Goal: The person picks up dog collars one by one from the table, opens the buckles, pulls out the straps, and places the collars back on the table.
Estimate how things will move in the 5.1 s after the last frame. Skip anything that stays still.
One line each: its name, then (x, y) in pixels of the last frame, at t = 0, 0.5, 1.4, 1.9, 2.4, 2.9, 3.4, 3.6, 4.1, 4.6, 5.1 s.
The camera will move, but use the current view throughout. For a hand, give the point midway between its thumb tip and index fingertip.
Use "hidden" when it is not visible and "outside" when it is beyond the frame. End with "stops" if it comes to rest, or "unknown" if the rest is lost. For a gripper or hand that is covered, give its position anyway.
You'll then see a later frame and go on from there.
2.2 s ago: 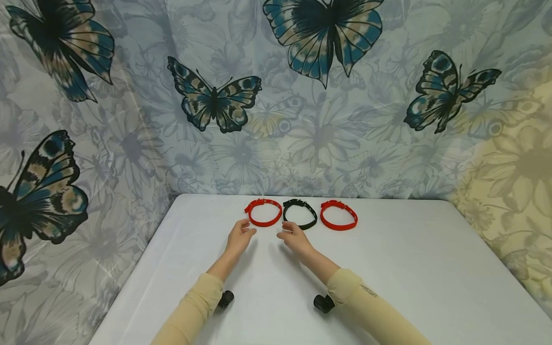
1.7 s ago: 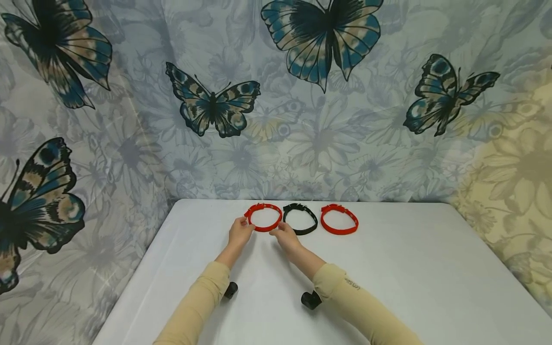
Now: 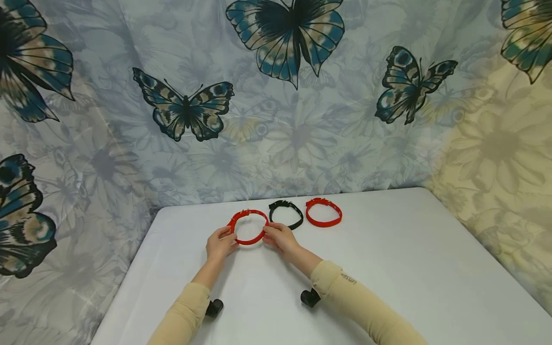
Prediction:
red dog collar: (249, 227) (266, 235) (284, 262) (286, 266) (287, 267) stops
left hand: (241, 231) (256, 240) (272, 265) (273, 268) (275, 270) (275, 273) (277, 272) stops
right hand: (273, 226) (289, 239) (307, 270) (311, 272) (315, 271) (315, 272) (315, 271) (314, 269) (313, 267) stops

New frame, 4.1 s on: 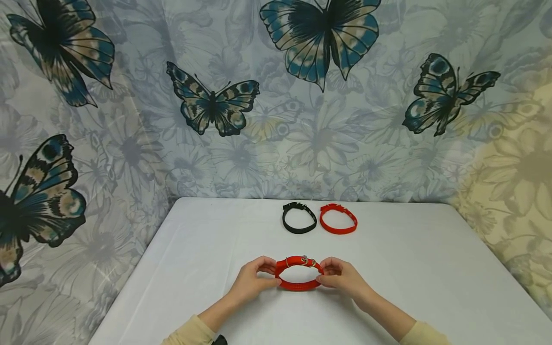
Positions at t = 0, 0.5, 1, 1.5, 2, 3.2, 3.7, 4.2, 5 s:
left hand: (288, 274) (288, 273) (292, 272) (292, 272) (292, 271) (296, 266) (296, 267) (297, 267) (303, 265)
right hand: (326, 274) (326, 273) (327, 269) (326, 271) (326, 270) (322, 269) (316, 265) (312, 264) (310, 265)

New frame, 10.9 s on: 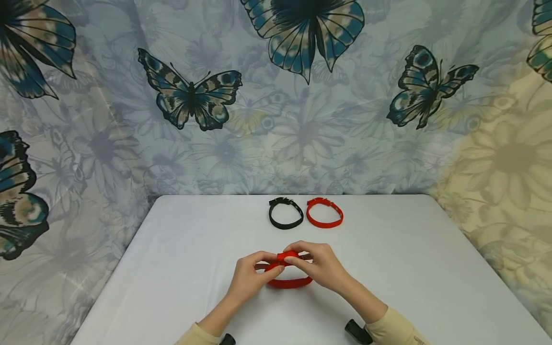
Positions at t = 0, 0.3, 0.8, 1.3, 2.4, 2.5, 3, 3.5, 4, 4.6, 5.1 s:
red dog collar: (288, 272) (288, 272) (286, 278) (285, 282) (279, 282) (279, 282) (279, 284) (280, 288) (278, 287) (278, 288) (286, 290)
right hand: (293, 259) (294, 253) (300, 244) (299, 244) (296, 244) (296, 244) (297, 246) (297, 248) (301, 271) (300, 274) (300, 269)

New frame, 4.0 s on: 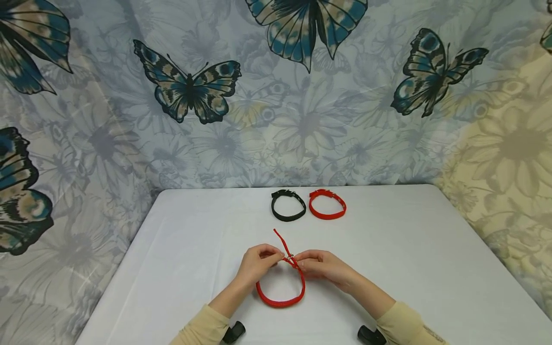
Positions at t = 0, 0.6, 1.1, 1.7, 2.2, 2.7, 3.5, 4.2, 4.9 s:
red dog collar: (281, 280) (281, 281) (289, 283) (289, 281) (290, 278) (291, 278) (292, 277) stops
right hand: (304, 263) (303, 267) (303, 262) (304, 259) (307, 257) (302, 256) (304, 254) (302, 252) (300, 250)

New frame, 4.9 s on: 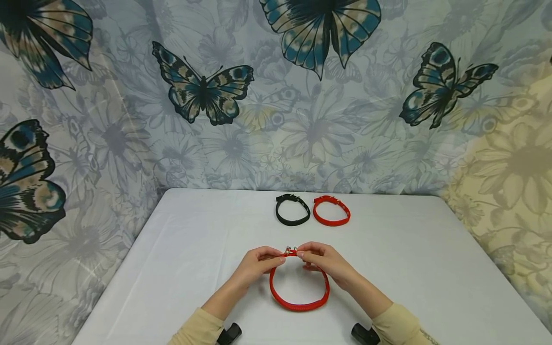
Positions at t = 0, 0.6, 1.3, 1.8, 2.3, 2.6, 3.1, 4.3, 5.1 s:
red dog collar: (299, 282) (300, 282) (301, 287) (303, 289) (303, 283) (306, 265) (311, 249) (309, 250) (305, 250)
left hand: (291, 258) (287, 258) (280, 254) (275, 250) (268, 244) (266, 240) (264, 237) (250, 241) (241, 244)
right hand: (305, 254) (308, 253) (321, 249) (334, 245) (344, 238) (357, 231) (371, 229) (380, 248) (380, 250)

